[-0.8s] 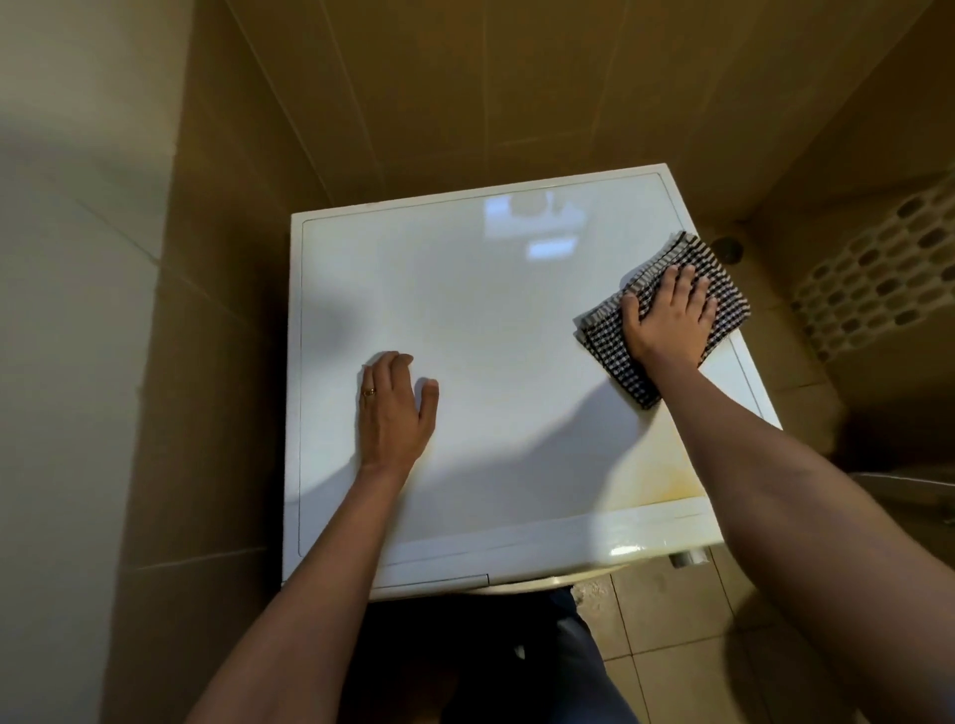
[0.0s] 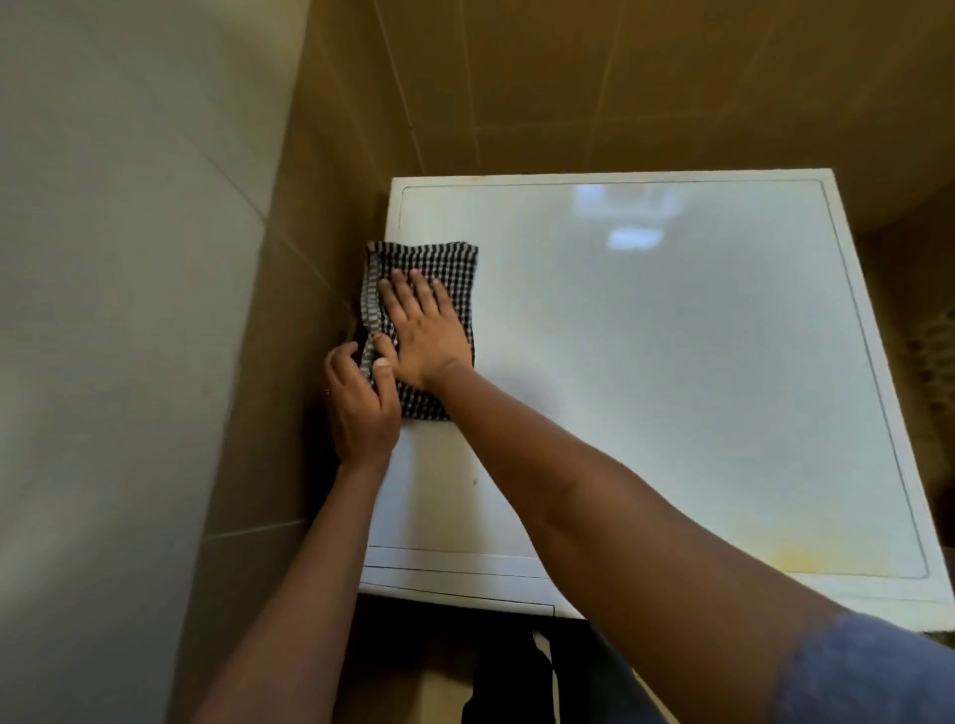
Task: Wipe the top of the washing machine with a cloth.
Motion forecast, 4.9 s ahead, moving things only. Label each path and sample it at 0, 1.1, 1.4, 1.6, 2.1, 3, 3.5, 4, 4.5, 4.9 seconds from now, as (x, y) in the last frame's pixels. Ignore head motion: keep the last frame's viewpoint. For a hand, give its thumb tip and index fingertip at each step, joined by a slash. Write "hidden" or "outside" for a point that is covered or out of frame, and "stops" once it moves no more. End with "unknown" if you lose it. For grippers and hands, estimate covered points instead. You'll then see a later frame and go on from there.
black and white checkered cloth: (421, 328) (494, 532) (616, 535) (706, 526) (747, 566) (738, 360) (681, 515) (459, 543) (587, 582) (601, 572)
left hand: (380, 358)/(360, 350) (412, 499)/(385, 465) (428, 500)/(397, 468) (433, 499)/(398, 466) (430, 498)/(398, 465) (464, 426)/(447, 405) (435, 453)/(421, 433) (394, 489)/(385, 474) (452, 553)/(439, 524) (541, 522)/(525, 542)
right hand: (378, 334)/(391, 282) (459, 566)/(455, 485) (576, 550)/(580, 471) (665, 519)/(687, 448) (697, 525)/(775, 524) (697, 339)/(747, 300) (632, 479)/(703, 477) (410, 582)/(429, 495) (547, 633)/(557, 522) (664, 539)/(687, 511)

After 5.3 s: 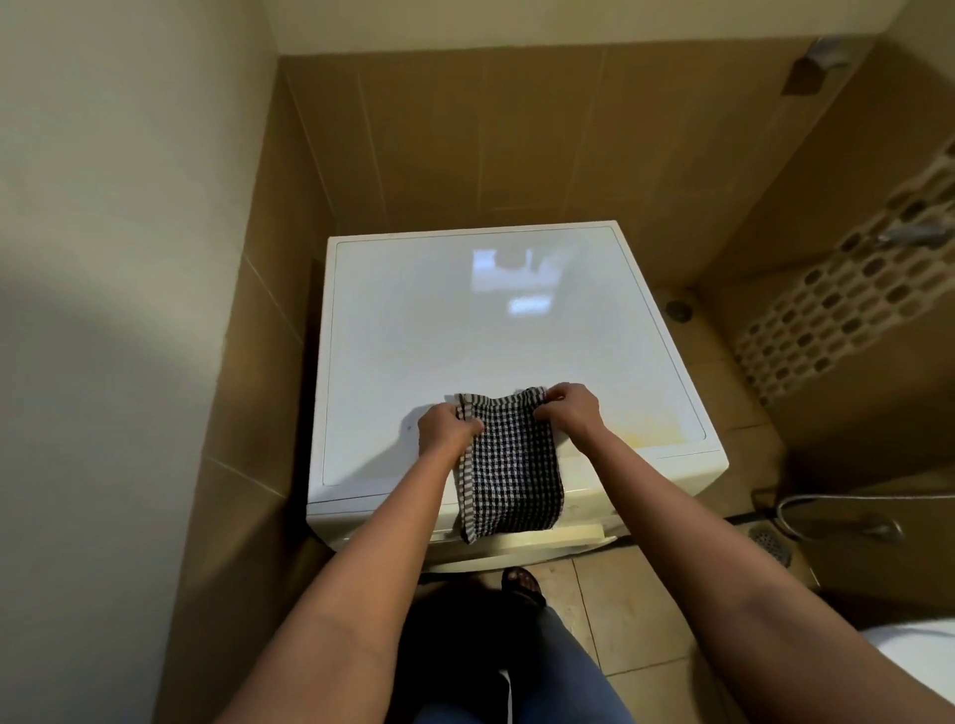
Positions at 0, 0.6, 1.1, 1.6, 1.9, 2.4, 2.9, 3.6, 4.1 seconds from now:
black and white checkered cloth: (509, 461) (513, 432) (513, 454) (515, 457) (583, 461) outside outside hidden hidden
left hand: (480, 421)/(462, 418) (481, 413)/(482, 385) (456, 472)/(482, 468) (498, 456)/(469, 454) (555, 468)/(543, 453) outside outside unknown
right hand: (538, 415)/(540, 408) (557, 408)/(552, 394) (586, 467)/(561, 463) (538, 448)/(548, 458) (618, 454)/(625, 464) outside unknown

